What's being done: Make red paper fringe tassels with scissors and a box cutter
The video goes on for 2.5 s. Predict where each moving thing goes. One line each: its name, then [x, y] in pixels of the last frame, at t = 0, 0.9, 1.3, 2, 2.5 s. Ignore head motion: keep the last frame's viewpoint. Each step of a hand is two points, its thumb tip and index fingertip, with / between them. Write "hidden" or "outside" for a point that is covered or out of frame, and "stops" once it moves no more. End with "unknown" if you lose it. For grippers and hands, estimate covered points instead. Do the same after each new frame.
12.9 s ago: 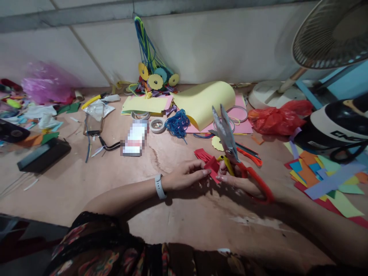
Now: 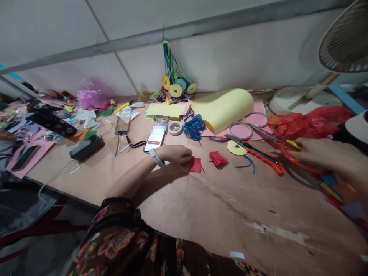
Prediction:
red paper fringe piece: [218, 159] [215, 162] [213, 165] stops
left hand: [190, 159]/[185, 163] [186, 157]/[186, 159] [188, 156]/[186, 159] [215, 192]/[228, 186] [215, 202]/[229, 189]
right hand: [283, 151]/[294, 152] [209, 178]/[211, 157] [210, 180]/[214, 158] [224, 186]/[217, 162] [226, 186]/[218, 164]

